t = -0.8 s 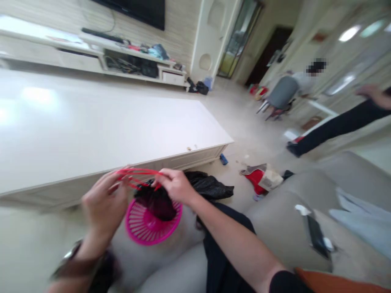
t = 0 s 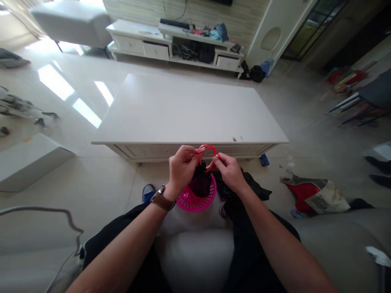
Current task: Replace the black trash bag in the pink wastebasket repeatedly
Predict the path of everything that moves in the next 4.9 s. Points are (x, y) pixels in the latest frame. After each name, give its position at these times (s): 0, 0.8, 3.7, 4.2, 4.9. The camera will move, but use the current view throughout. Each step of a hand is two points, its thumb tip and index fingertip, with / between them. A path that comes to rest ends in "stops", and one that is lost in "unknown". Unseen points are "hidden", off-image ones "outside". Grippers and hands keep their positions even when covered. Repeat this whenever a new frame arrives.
black drawstring trash bag: (200, 181) (176, 196) hidden hidden hidden
left hand: (201, 154)/(196, 153) (199, 154)/(200, 148) (201, 167)/(200, 156) unknown
right hand: (212, 156)/(211, 166) (204, 133)/(218, 149) unknown

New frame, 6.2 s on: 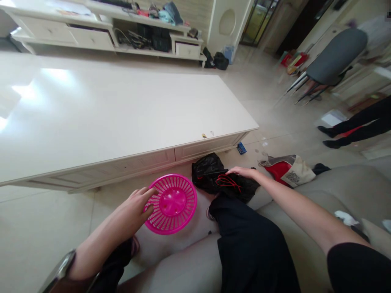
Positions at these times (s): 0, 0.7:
left hand: (154, 203)/(160, 195) (162, 193)/(149, 161)
right hand: (228, 172)/(226, 176) (276, 138)/(265, 149)

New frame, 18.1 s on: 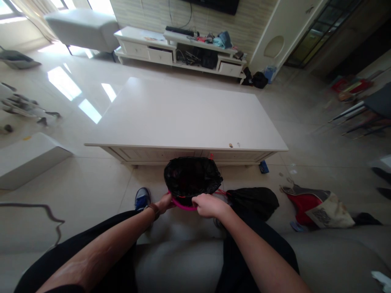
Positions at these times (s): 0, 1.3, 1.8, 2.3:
pink plastic wastebasket: (188, 199) (174, 174) (189, 139) (202, 111)
black drawstring trash bag: (192, 178) (178, 143) (189, 106) (200, 70)
left hand: (179, 191)/(179, 194) (145, 157)/(146, 162) unknown
right hand: (201, 208)/(195, 210) (195, 247)/(189, 252) (195, 230)/(188, 228) (197, 224)/(190, 221)

